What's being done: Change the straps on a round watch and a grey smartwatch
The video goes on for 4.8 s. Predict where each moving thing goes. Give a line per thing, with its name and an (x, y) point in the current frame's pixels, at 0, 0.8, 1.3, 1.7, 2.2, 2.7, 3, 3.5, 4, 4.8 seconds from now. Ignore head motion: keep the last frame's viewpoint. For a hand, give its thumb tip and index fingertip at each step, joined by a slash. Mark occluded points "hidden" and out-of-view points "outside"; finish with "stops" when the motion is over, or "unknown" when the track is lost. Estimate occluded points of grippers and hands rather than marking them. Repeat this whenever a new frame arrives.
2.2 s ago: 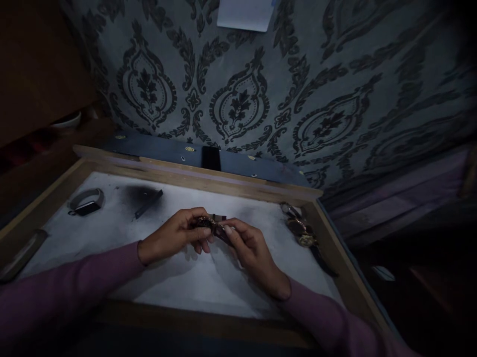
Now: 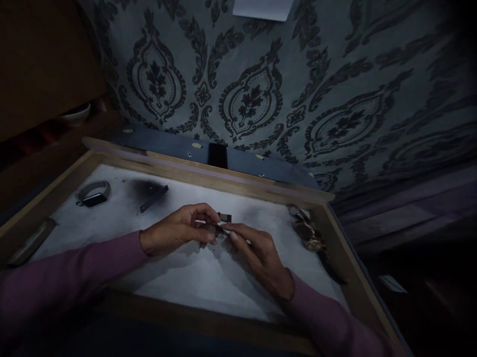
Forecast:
left hand: (219, 238)/(219, 223) (218, 246)/(215, 236) (222, 235)/(215, 235) (223, 236)/(214, 237) (221, 243)/(214, 241) (220, 238)/(210, 236) stops
right hand: (231, 233)/(217, 227) (229, 230)/(218, 236) (230, 234)/(221, 237) (229, 234)/(218, 236) (239, 218)/(228, 220) (229, 230)/(225, 236) (228, 231)/(224, 238) (225, 235)/(212, 237) stops

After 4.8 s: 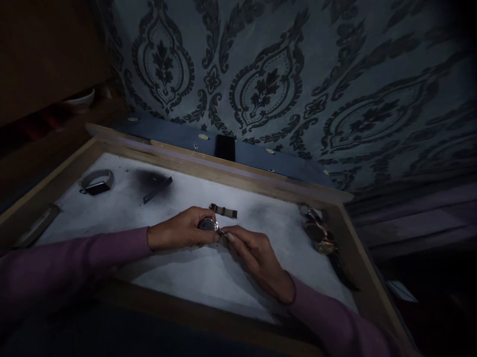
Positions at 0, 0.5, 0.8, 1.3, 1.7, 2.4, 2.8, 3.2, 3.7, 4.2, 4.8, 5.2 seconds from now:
round gold watch with brown strap: (209, 225) (209, 228) (208, 229) (207, 230) (208, 231) (210, 236) (210, 232) (211, 228) stops
left hand: (224, 238)/(214, 235) (223, 242)/(214, 238) (225, 241)/(218, 242) (222, 242)/(214, 247) (221, 243)/(215, 248) (225, 254)/(217, 247) (225, 252)/(216, 239) (227, 244)/(214, 241) (228, 243)/(212, 240) stops
right hand: (228, 234)/(213, 235) (226, 235)/(229, 243) (228, 238)/(232, 241) (224, 239)/(229, 242) (223, 239)/(223, 247) (222, 243)/(225, 265) (226, 238)/(231, 262) (230, 236)/(227, 256) (229, 237)/(227, 258) (229, 236)/(229, 259) (227, 236)/(226, 255) (227, 236)/(223, 254)

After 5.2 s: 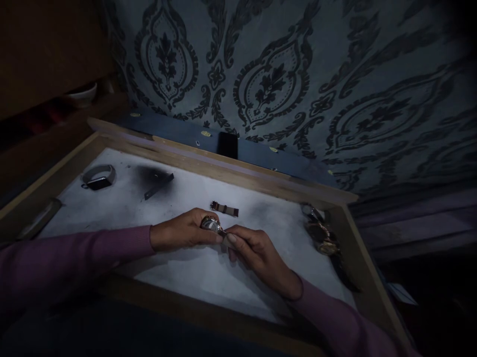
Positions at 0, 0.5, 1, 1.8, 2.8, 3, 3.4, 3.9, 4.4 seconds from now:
round gold watch with brown strap: (212, 224) (212, 227) (211, 231) (213, 230) (213, 234) (213, 234) (218, 230) (222, 238) (216, 224)
left hand: (226, 240)/(211, 236) (226, 243)/(214, 240) (229, 249)/(213, 244) (228, 245)/(214, 243) (230, 248)/(216, 250) (227, 247)/(216, 248) (224, 237)/(213, 242) (218, 239)/(213, 244) (226, 231)/(218, 235)
right hand: (228, 234)/(223, 252) (227, 236)/(226, 257) (227, 239)/(237, 262) (228, 236)/(237, 260) (232, 244)/(234, 263) (230, 241)/(232, 261) (228, 233)/(236, 255) (226, 229)/(232, 254) (230, 230)/(238, 252)

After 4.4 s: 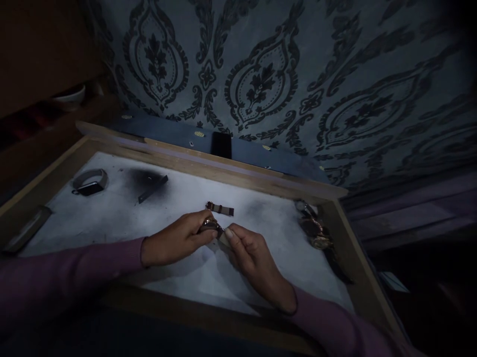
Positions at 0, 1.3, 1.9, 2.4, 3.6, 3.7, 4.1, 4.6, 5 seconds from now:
right hand: (225, 230)/(233, 252) (228, 232)/(227, 255) (228, 233)/(222, 255) (227, 233)/(229, 259) (224, 232)/(227, 257) stops

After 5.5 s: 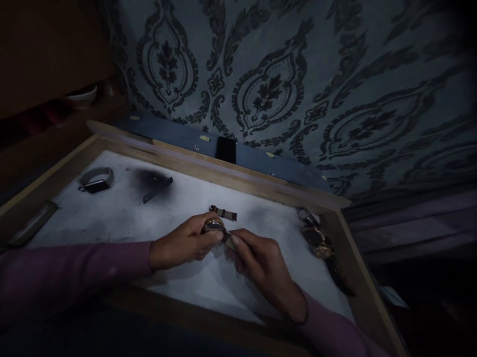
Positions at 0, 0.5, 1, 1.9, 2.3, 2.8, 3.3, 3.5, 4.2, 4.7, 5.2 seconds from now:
right hand: (231, 236)/(225, 250) (236, 234)/(223, 240) (237, 229)/(235, 242) (230, 234)/(229, 249) (229, 235)/(229, 251) (230, 237)/(229, 253) (229, 236)/(229, 254) (229, 236)/(229, 254) (229, 237)/(231, 256) stops

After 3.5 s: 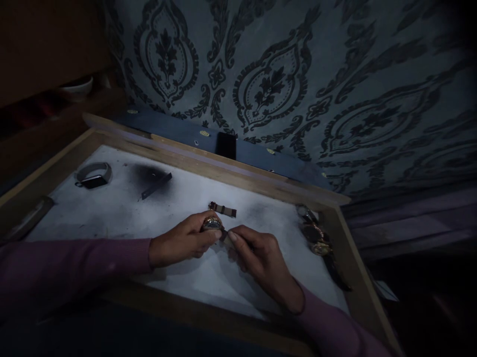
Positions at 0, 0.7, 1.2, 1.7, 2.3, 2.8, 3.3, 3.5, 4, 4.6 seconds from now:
right hand: (229, 233)/(229, 251) (228, 234)/(231, 253) (228, 236)/(230, 255) (226, 234)/(229, 256) (226, 234)/(231, 261) (229, 235)/(238, 259) (231, 235)/(236, 256) stops

